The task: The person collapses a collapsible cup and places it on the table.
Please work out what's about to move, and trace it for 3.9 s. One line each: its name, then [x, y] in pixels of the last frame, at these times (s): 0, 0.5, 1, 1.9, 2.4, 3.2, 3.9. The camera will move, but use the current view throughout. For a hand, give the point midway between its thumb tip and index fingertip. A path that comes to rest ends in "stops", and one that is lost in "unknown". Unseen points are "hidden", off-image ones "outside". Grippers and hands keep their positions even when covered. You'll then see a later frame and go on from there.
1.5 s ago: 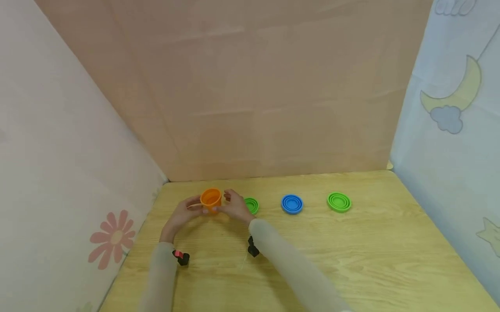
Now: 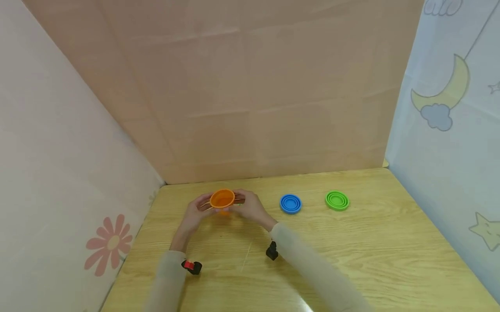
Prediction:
orange collapsible cup: [223, 201] [245, 207] [272, 218] [286, 226] [285, 228] [281, 233] [283, 235]
left hand: [219, 203] [244, 211] [271, 219] [285, 227] [282, 225] [279, 224] [281, 230]
right hand: [229, 202] [252, 210] [280, 221] [294, 230] stops

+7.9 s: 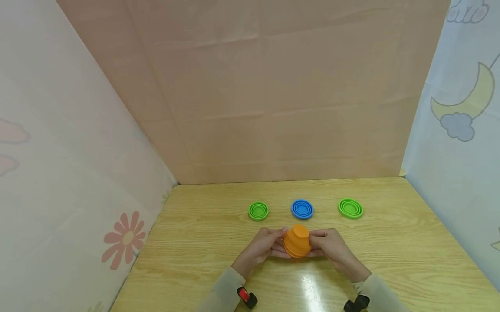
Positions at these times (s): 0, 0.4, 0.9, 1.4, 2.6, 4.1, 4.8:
right hand: [311, 240] [311, 239] [305, 239] [304, 241] [309, 242] [301, 247] [299, 247]

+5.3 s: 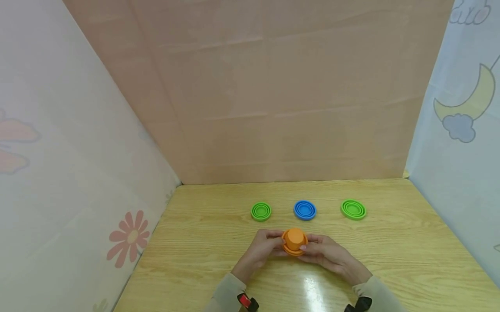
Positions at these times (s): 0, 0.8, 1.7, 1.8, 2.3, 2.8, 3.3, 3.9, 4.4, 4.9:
right hand: [303, 247] [306, 240] [308, 236] [308, 236] [308, 242] stops

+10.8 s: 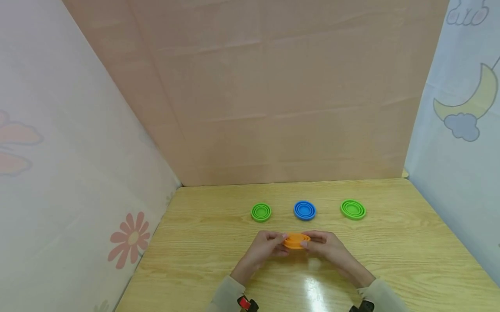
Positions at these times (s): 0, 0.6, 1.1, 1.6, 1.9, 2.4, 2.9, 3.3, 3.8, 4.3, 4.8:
orange collapsible cup: [297, 241] [298, 239] [298, 241] [295, 243] [295, 244] [289, 241] [276, 233] [259, 223] [243, 215] [231, 209] [225, 209]
left hand: [293, 241] [294, 242] [294, 241] [290, 241] [290, 244] [285, 241] [272, 233] [255, 224] [237, 215] [226, 209] [220, 209]
right hand: [306, 240] [308, 241] [309, 240] [309, 243] [309, 245] [304, 242] [290, 234] [273, 224] [255, 215] [242, 209] [234, 210]

